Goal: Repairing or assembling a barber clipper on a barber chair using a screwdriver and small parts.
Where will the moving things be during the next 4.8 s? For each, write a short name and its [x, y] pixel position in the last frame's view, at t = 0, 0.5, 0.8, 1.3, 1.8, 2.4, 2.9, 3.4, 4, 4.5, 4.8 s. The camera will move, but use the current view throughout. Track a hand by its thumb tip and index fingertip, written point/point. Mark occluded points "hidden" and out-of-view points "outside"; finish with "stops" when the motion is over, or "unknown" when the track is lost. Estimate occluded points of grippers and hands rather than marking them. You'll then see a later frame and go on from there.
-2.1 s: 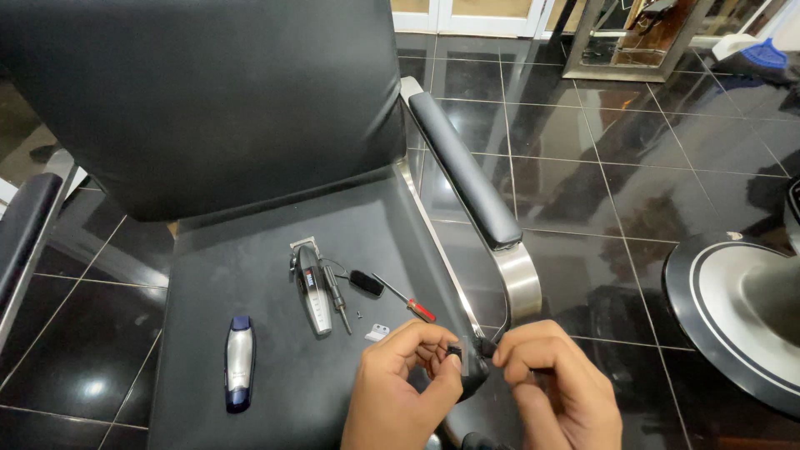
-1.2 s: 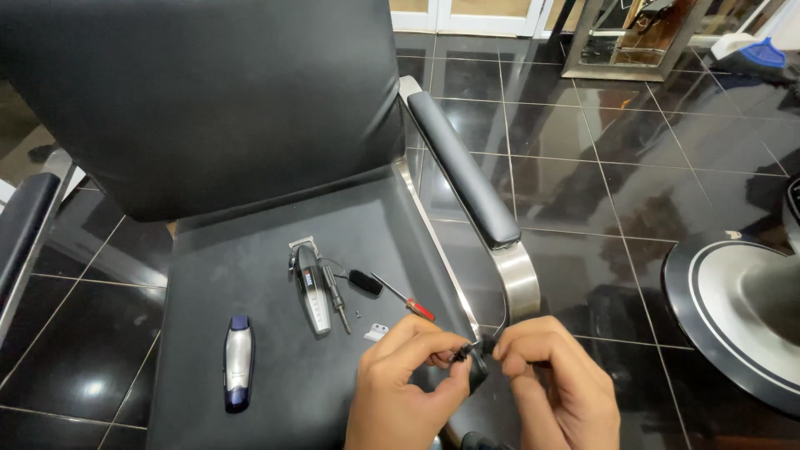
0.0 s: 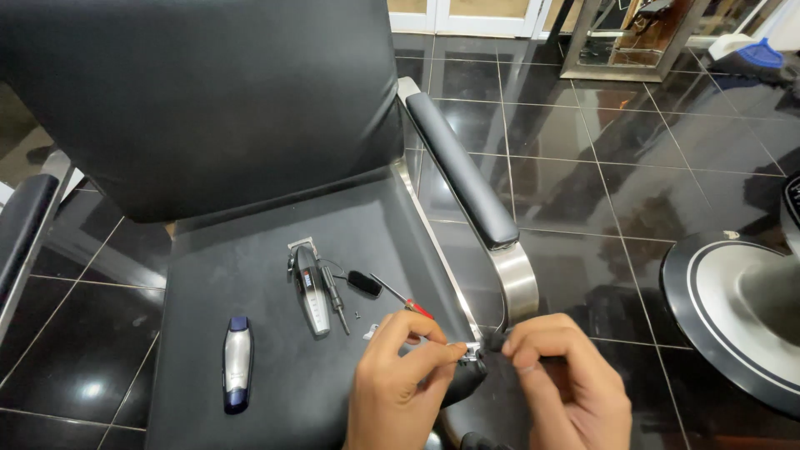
small black and metal blade assembly: [469, 352] [469, 353] [480, 349] [466, 349] [453, 341] stops
small black cleaning brush: [496, 341] [510, 357] [528, 349] [520, 353] [483, 344] [483, 345] [490, 357] [480, 369] [549, 362] [529, 358] [487, 349]
left hand: [458, 358]/[454, 351] [465, 361]/[465, 359] [465, 369]/[468, 346] [461, 357]/[463, 344] [450, 351]/[443, 340] [451, 352]/[442, 337] [455, 359]/[452, 338] [450, 353]/[451, 340] [452, 348]/[463, 342] [456, 352]/[449, 335] [459, 357]/[456, 332]
right hand: [518, 361]/[514, 363] [480, 363]/[476, 355] [497, 347]/[500, 344] [490, 346]/[480, 351] [490, 351]/[479, 335] [489, 349]/[478, 335] [524, 353]/[512, 346] [481, 368]/[474, 363] [571, 350]/[555, 344] [526, 349]/[520, 340] [495, 358]/[495, 347]

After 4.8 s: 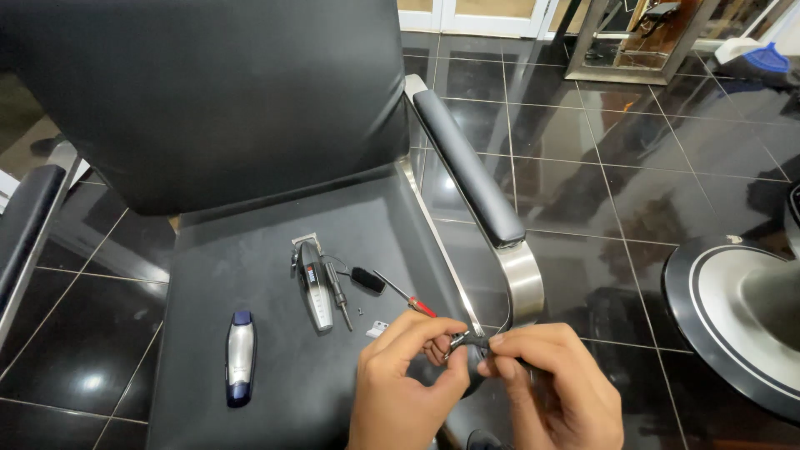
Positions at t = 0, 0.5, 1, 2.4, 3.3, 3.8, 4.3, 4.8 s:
small black and metal blade assembly: [459, 339] [460, 339] [458, 341] [460, 353] [449, 342] [451, 339] [441, 329] [426, 325]
left hand: [462, 354]/[459, 328] [458, 356]/[462, 326] [455, 357]/[463, 324] [460, 365]/[461, 307] [446, 352]/[449, 306] [436, 346]/[453, 305] [442, 338]/[434, 297] [429, 331]/[429, 305]
right hand: [498, 354]/[498, 343] [488, 356]/[482, 349] [483, 363]/[477, 349] [509, 350]/[503, 340] [452, 427]/[464, 430] [475, 366]/[464, 361] [438, 432]/[436, 429] outside

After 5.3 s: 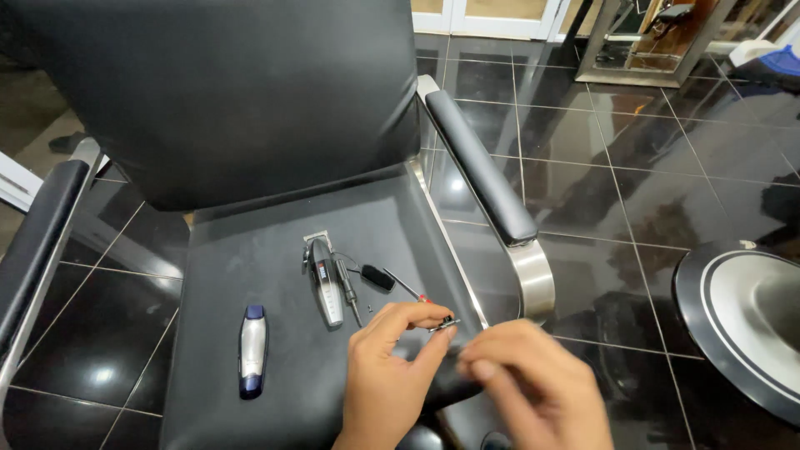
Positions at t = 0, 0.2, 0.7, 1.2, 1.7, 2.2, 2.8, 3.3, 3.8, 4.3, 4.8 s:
small black and metal blade assembly: [445, 324] [450, 330] [460, 326] [461, 326] [466, 333] [462, 333] [461, 337] [461, 341] [466, 339] stops
small black cleaning brush: hidden [489, 333] [490, 336] [484, 342] [498, 354] [535, 346] [516, 344] [487, 345] [504, 333] [519, 328] [534, 323]
left hand: [447, 329]/[438, 315] [459, 340]/[453, 320] [460, 337]/[452, 325] [458, 337]/[458, 319] [467, 344]/[473, 328] [468, 342]/[468, 331] [471, 346]/[471, 325] [471, 351]/[474, 325] [478, 348]/[475, 329] [470, 350]/[474, 330] [476, 349]/[476, 330]
right hand: [468, 377]/[458, 370] [521, 344]/[508, 333] [510, 351]/[500, 347] [501, 350]/[495, 344] [505, 354]/[494, 347] [529, 345]/[522, 330] [509, 343]/[512, 331] [482, 362]/[486, 349] [513, 342]/[514, 324] [487, 363]/[487, 350] [546, 327]/[545, 318]

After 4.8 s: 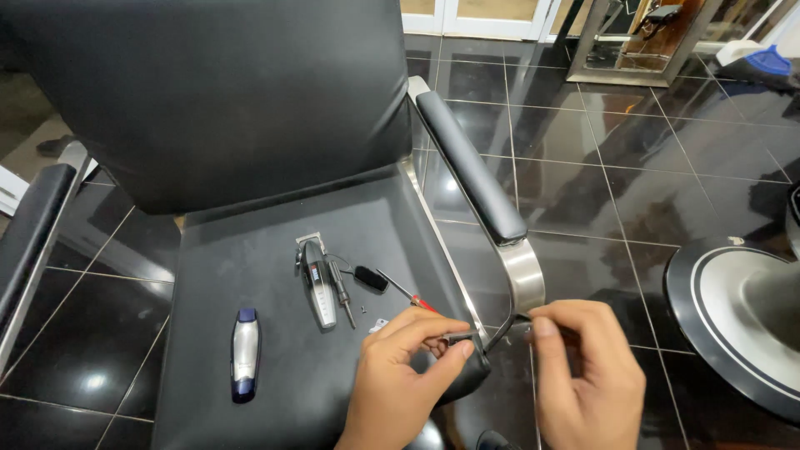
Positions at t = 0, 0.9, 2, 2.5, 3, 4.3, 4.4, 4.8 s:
small black and metal blade assembly: [458, 336] [456, 337] [469, 354] [486, 341] [465, 344] [363, 350] [361, 351] [371, 345]
small black cleaning brush: [522, 319] [492, 340] [519, 358] [533, 350] [509, 350] hidden hidden hidden
left hand: [467, 346]/[466, 327] [461, 344]/[450, 333] [460, 345]/[456, 338] [437, 322]/[435, 340] [459, 360]/[457, 344] [357, 355]/[359, 354] [353, 354]/[356, 350] [343, 351]/[335, 339]
right hand: [535, 322]/[534, 314] [505, 346]/[505, 339] [484, 363]/[481, 366] [497, 350]/[493, 350] [482, 353]/[482, 354] [374, 338]/[378, 333] [370, 351]/[370, 345] [378, 355]/[376, 343]

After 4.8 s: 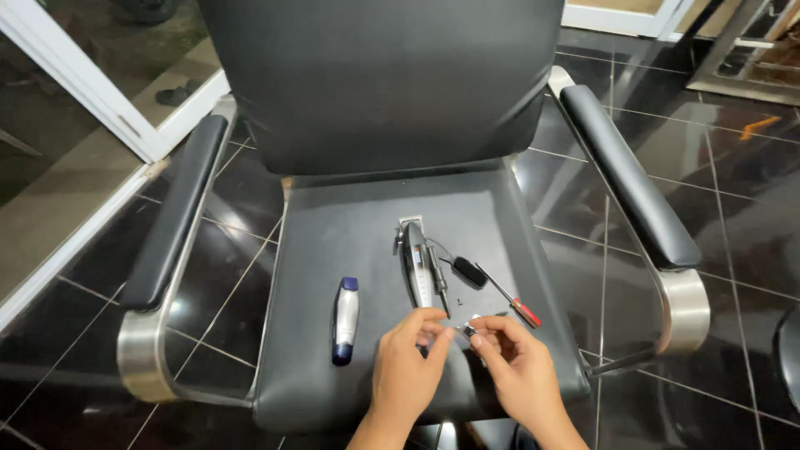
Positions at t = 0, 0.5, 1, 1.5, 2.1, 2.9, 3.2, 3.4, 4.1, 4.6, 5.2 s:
blue and silver hair trimmer: [345, 320] [354, 310] [431, 345] [476, 353] [464, 334] [461, 339] [467, 335] [469, 337] [470, 334] [485, 345] [491, 348]
small black and metal blade assembly: [469, 331] [478, 335] [486, 338] [516, 336] [504, 336] [503, 332] [509, 328] [510, 335] [509, 332] [518, 327] [512, 331]
left hand: [450, 331]/[442, 316] [377, 310]/[333, 286] [420, 330]/[441, 301] [500, 354]/[499, 341] [498, 335]/[482, 322] [493, 329]/[480, 325] [501, 336]/[488, 327] [503, 338]/[490, 327] [505, 337]/[489, 326] [513, 341]/[495, 328] [516, 345]/[506, 328]
right hand: [475, 342]/[472, 330] [481, 344]/[477, 328] [490, 346]/[490, 328] [517, 345]/[521, 321] [506, 348]/[508, 333] [504, 357]/[508, 325] [521, 343]/[517, 320] [520, 341]/[511, 322] [519, 342]/[516, 329] [529, 337]/[527, 328] [522, 341]/[522, 327]

